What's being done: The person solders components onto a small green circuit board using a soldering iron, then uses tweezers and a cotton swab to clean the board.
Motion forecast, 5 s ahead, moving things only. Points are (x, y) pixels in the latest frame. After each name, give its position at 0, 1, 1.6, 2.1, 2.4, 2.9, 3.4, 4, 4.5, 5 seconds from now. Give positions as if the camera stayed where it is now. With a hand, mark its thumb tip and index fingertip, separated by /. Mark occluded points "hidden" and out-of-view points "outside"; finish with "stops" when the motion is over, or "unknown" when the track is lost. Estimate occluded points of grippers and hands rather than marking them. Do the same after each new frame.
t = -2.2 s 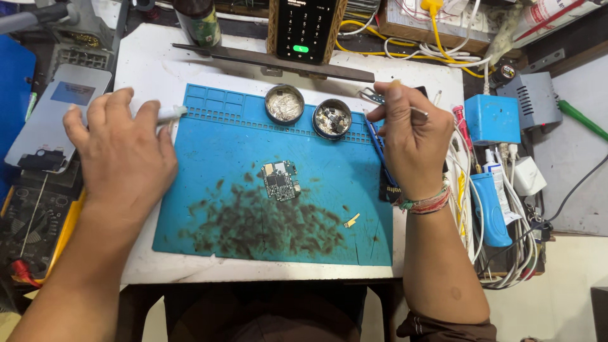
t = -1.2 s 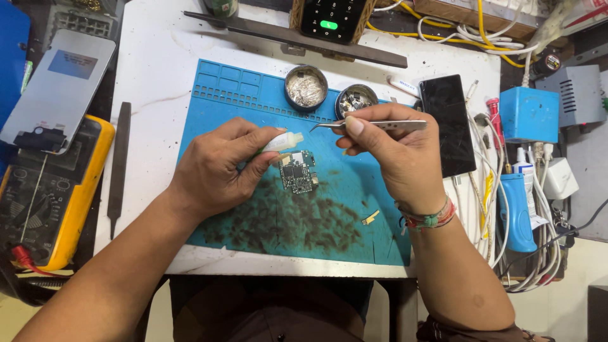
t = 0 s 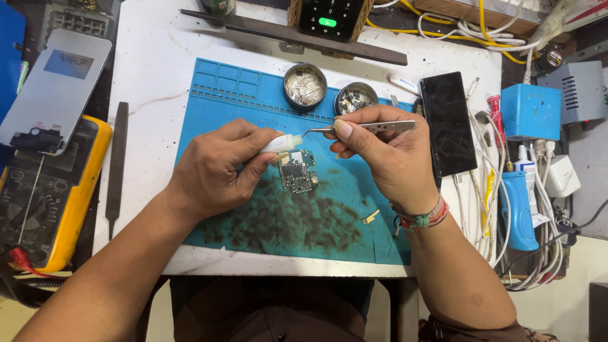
white flux syringe with green label: (272, 145) (265, 132) (225, 120) stops
curved metal tweezers: (362, 127) (373, 126) (366, 153) (358, 162) (355, 166) (351, 170) stops
left hand: (277, 154)/(284, 134) (265, 141)/(267, 115) (275, 175)/(281, 152) (281, 194)/(284, 155) (283, 199)/(288, 151) stops
right hand: (344, 128)/(339, 122) (352, 125)/(348, 123) (349, 151)/(347, 147) (334, 169)/(333, 162) (328, 172)/(330, 166) (329, 172)/(332, 167) (330, 174)/(330, 169) stops

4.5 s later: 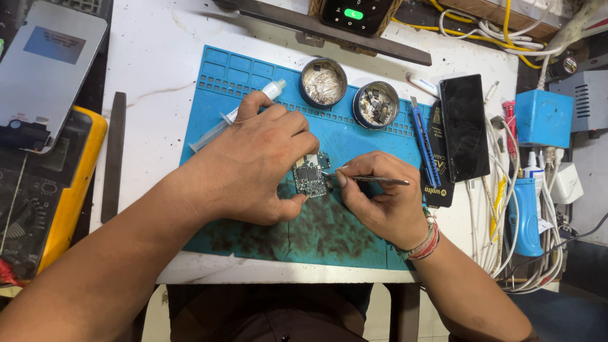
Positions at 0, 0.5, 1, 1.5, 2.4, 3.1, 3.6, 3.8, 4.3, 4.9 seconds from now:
curved metal tweezers: (368, 178) (369, 181) (368, 181) (369, 181) (348, 187) (347, 188) (362, 172) stops
right hand: (344, 179)/(347, 175) (345, 182)/(346, 178) (345, 181)/(347, 176) (346, 182)/(350, 178) (441, 141)/(484, 128) (344, 200)/(351, 172) (349, 182)/(356, 169) (349, 176)/(352, 158) (351, 180)/(352, 171) (352, 178)/(353, 170)

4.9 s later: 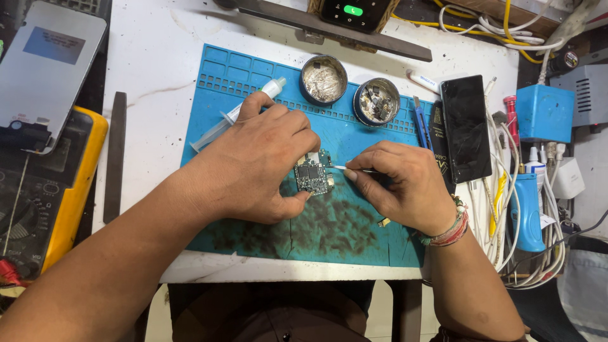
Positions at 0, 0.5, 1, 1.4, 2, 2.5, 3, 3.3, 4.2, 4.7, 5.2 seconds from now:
curved metal tweezers: (366, 170) (365, 173) (364, 175) (363, 174) (367, 167) (373, 151) (365, 177) stops
right hand: (352, 176)/(353, 168) (348, 180)/(348, 170) (348, 180)/(345, 172) (347, 180)/(346, 170) (350, 174)/(356, 164) (366, 154)/(367, 149) (349, 182)/(350, 175) stops

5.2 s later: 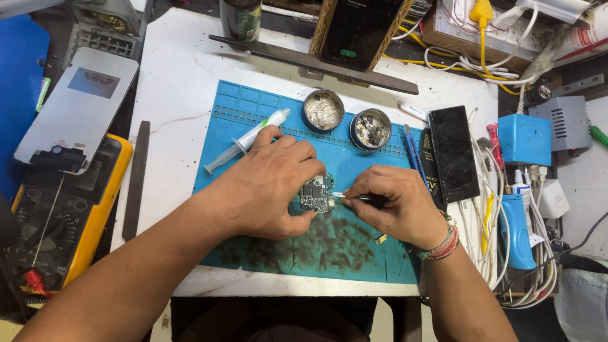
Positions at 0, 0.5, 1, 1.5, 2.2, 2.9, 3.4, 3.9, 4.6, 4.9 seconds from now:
left hand: (308, 221)/(316, 177) (309, 221)/(316, 177) (309, 219)/(316, 177) (309, 220)/(315, 179) (308, 220)/(315, 180) (307, 221)/(313, 181) (309, 224)/(304, 180) (315, 229)/(318, 175) (317, 219)/(321, 177) (318, 219)/(322, 178)
right hand: (349, 204)/(350, 196) (348, 204)/(349, 197) (386, 161)/(396, 151) (433, 173)/(474, 160) (432, 168)/(468, 150) (433, 165)/(473, 142) (358, 193)/(364, 184) (350, 201)/(351, 193) stops

